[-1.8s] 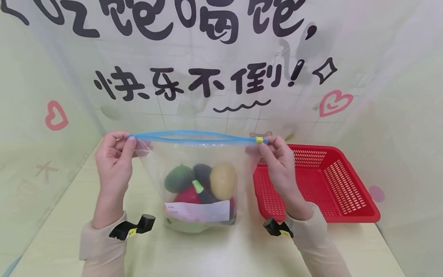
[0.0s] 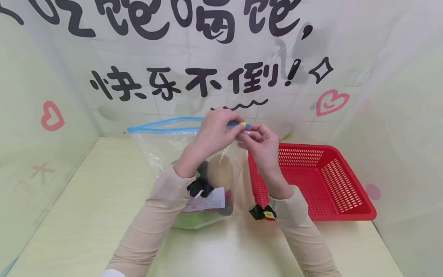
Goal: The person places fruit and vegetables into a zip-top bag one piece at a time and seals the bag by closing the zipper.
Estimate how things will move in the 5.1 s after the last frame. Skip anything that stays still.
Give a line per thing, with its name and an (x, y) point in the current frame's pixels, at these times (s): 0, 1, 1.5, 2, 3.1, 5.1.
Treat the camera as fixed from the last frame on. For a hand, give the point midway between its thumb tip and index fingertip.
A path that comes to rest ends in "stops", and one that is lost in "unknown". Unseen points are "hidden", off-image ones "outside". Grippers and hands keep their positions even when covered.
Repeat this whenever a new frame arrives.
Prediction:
left hand: (238, 125) (219, 127) (208, 127) (202, 127) (176, 127) (165, 167)
right hand: (236, 129) (241, 133) (240, 134) (241, 134) (242, 136) (244, 136)

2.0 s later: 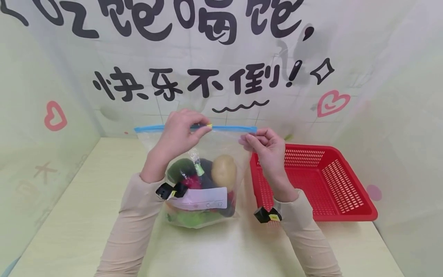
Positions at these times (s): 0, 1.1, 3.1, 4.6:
left hand: (204, 127) (178, 127) (167, 167) unknown

